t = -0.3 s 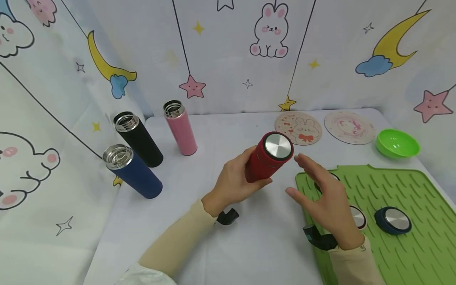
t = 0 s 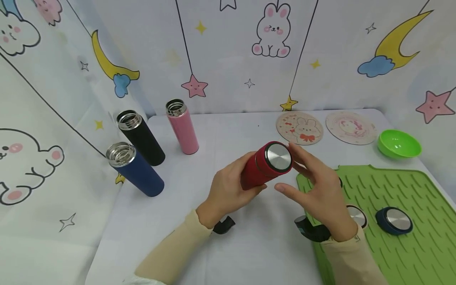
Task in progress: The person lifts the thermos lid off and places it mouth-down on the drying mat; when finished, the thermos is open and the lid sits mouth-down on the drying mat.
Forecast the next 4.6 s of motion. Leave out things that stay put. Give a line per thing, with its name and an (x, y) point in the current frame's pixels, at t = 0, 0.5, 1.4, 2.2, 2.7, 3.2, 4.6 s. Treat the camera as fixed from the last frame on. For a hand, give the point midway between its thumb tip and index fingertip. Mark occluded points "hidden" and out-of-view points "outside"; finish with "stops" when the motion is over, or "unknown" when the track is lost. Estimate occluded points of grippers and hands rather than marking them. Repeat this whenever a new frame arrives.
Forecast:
red thermos body: (254, 171) (248, 174) (240, 190) (243, 178) (240, 187) (249, 175) (234, 193)
red thermos lid with steel top: (275, 159) (274, 166) (270, 183) (272, 169) (271, 177) (276, 165) (268, 192)
left hand: (263, 171) (254, 172) (252, 192) (248, 178) (249, 189) (247, 175) (247, 195)
right hand: (285, 168) (273, 163) (266, 183) (269, 165) (267, 177) (273, 162) (260, 194)

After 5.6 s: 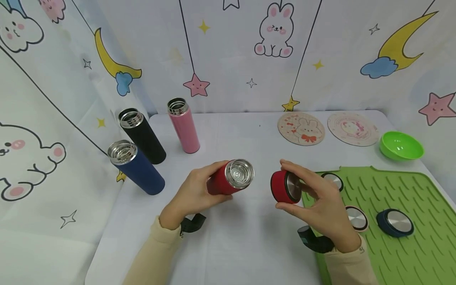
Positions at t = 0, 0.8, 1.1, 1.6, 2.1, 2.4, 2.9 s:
red thermos body: (224, 180) (200, 167) (194, 164) (189, 161) (183, 159) stops
red thermos lid with steel top: (286, 187) (307, 197) (331, 205) (384, 229) (403, 249) (402, 252) (399, 254)
left hand: (233, 181) (203, 161) (196, 160) (191, 156) (184, 153) stops
right hand: (282, 188) (303, 197) (327, 205) (380, 222) (403, 240) (400, 244) (397, 247)

